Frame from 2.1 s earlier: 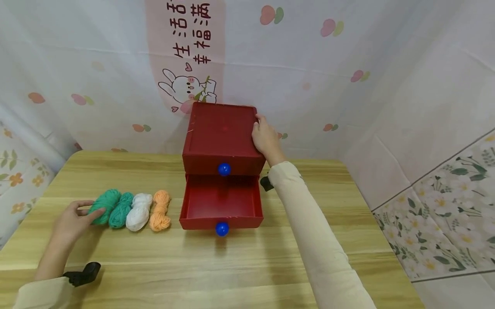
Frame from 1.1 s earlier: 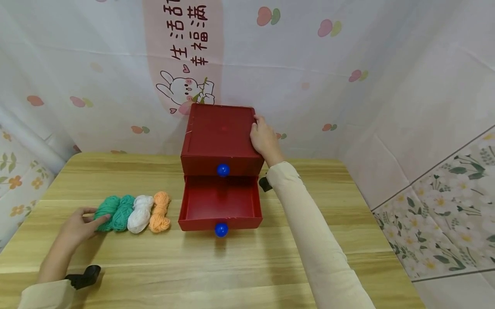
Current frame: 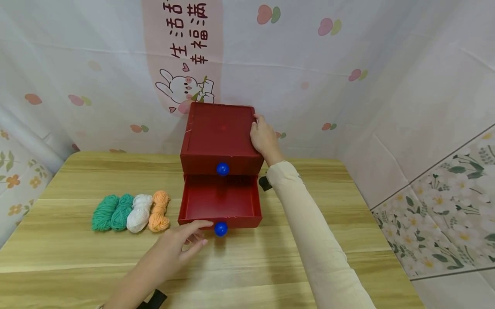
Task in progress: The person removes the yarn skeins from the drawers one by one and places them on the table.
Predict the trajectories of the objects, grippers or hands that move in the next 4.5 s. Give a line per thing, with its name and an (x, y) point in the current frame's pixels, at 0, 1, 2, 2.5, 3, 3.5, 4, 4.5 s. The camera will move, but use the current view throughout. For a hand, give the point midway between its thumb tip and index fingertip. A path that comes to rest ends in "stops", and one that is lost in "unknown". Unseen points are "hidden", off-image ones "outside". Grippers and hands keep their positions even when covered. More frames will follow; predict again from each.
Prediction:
red drawer with blue knob: (220, 209) (222, 203) (221, 187) (222, 183) stops
red drawer with blue knob: hidden hidden hidden (222, 196) (222, 196) (221, 196) (220, 202) (219, 213)
left hand: (213, 234) (227, 227) (225, 195) (225, 188) (222, 201) (225, 201) (225, 211) (224, 232)

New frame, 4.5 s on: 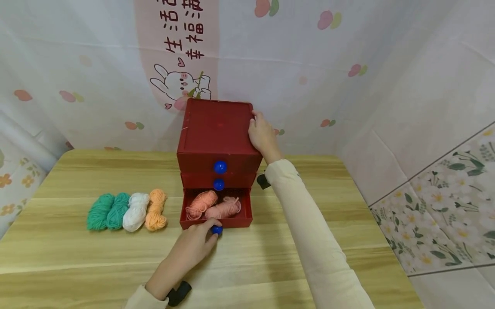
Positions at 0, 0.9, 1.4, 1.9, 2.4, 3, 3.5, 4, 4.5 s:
coral yarn skein: (201, 204) (201, 204) (206, 212) (208, 212) (209, 210) (168, 201) (94, 192) (74, 210) (82, 211)
left hand: (222, 231) (215, 225) (208, 212) (211, 211) (214, 207) (170, 195) (91, 183) (68, 198) (82, 201)

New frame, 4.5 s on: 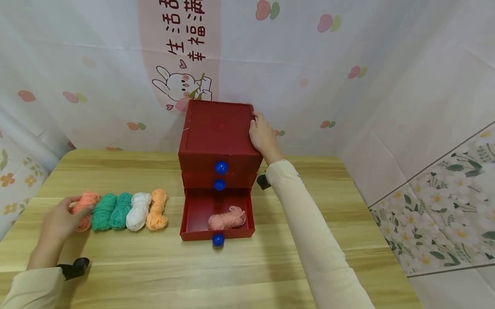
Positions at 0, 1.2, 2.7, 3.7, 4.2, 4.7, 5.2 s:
light pink yarn skein: (227, 219) (227, 219) (215, 209) (58, 195) (62, 205) (66, 205) (49, 213)
left hand: (85, 201) (215, 208) (214, 209) (53, 198) (58, 210) (61, 211) (117, 209)

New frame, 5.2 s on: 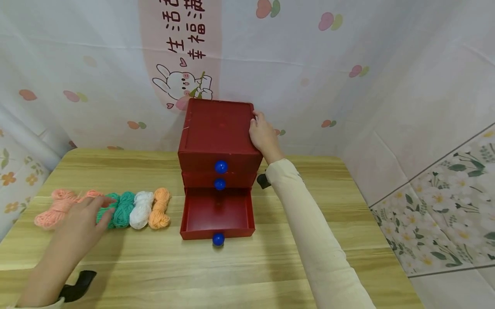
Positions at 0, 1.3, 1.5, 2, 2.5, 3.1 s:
red drawer with blue knob: (218, 217) (218, 217) (217, 217) (218, 213) (217, 207) (217, 202)
left hand: (116, 208) (226, 243) (225, 242) (225, 233) (225, 223) (223, 214)

